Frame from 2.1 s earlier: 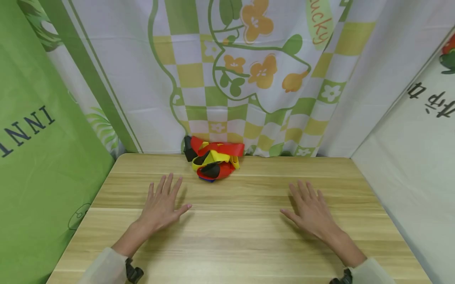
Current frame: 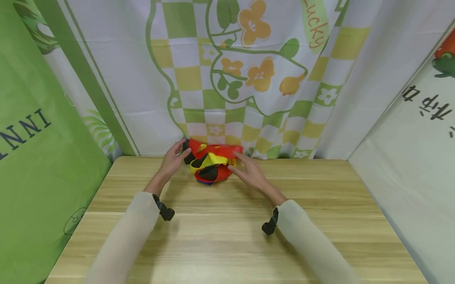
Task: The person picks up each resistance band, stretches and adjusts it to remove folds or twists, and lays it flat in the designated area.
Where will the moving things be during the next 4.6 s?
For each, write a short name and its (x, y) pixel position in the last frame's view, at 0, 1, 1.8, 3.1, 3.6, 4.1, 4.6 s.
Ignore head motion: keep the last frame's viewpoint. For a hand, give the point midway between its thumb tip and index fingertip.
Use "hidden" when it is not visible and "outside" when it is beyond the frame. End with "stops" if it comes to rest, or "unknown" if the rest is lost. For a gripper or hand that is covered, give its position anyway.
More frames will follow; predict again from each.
red resistance band: (220, 151) (216, 150) (216, 150) (225, 140) (235, 141) (238, 139) (241, 144)
yellow resistance band: (217, 160) (217, 160) (216, 165) (231, 173) stops
left hand: (192, 144) (197, 143) (203, 142) (216, 135) (227, 141) (237, 147) (239, 149)
right hand: (234, 159) (221, 152) (225, 157) (242, 140) (248, 129) (251, 124) (258, 121)

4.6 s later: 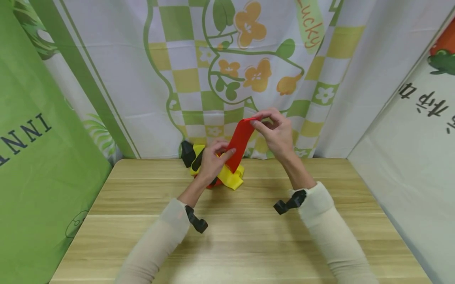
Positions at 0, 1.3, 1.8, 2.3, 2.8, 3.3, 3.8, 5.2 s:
red resistance band: (240, 144) (270, 175) (286, 183) (304, 193) (313, 207) (310, 217) (313, 220) (310, 222)
left hand: (238, 150) (267, 188) (288, 206) (311, 220) (326, 236) (328, 246) (331, 248) (321, 245)
right hand: (256, 121) (281, 128) (296, 138) (306, 152) (307, 168) (306, 177) (308, 179) (304, 177)

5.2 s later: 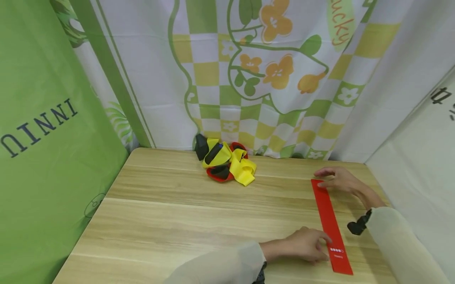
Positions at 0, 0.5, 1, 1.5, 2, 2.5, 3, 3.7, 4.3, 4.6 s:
left hand: (332, 250) (311, 228) (282, 195) (254, 168) (242, 162) (240, 164) (235, 165) (239, 165) (239, 163) (240, 161)
right hand: (317, 179) (305, 177) (290, 175) (275, 175) (263, 172) (256, 173) (255, 173) (264, 168) (268, 159) (269, 155)

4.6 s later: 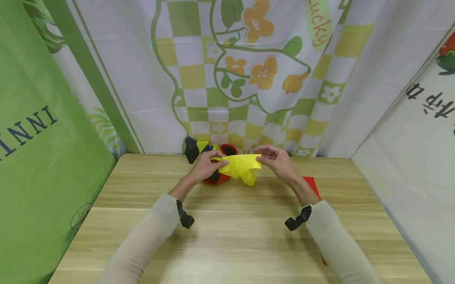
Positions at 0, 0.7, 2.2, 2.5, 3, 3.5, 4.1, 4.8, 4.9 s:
yellow resistance band: (241, 166) (244, 170) (254, 170) (254, 170) (257, 168) (259, 169) (259, 165) (266, 166) (267, 167)
left hand: (230, 162) (230, 161) (239, 174) (245, 173) (253, 173) (262, 174) (260, 174) (260, 177) (263, 182)
right hand: (258, 155) (260, 156) (273, 148) (272, 146) (271, 143) (273, 136) (280, 132) (287, 131) (287, 131)

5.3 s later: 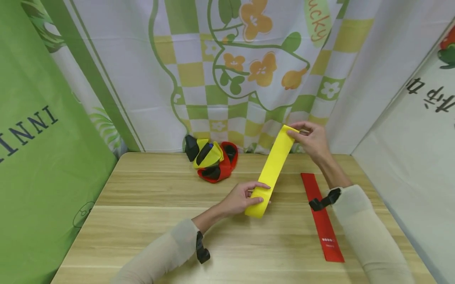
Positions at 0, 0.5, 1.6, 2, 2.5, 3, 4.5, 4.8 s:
yellow resistance band: (273, 170) (282, 179) (293, 200) (296, 206) (299, 209) (298, 209) (291, 185) (291, 185)
left hand: (270, 194) (279, 205) (302, 228) (307, 234) (311, 237) (314, 238) (277, 215) (253, 196)
right hand: (290, 131) (294, 138) (294, 160) (293, 165) (293, 167) (291, 169) (282, 166) (273, 163)

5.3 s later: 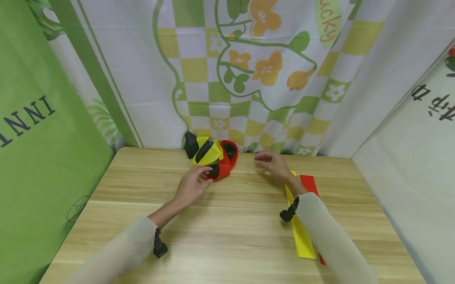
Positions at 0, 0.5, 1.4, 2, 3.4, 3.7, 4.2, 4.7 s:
red resistance band: (225, 165) (225, 165) (224, 166) (225, 165) (221, 171) (220, 171) (217, 172) (215, 172)
left hand: (216, 175) (200, 169) (203, 168) (204, 168) (201, 165) (201, 163) (201, 159) (197, 155)
right hand: (258, 160) (250, 156) (241, 154) (241, 154) (240, 155) (241, 153) (234, 155) (238, 153)

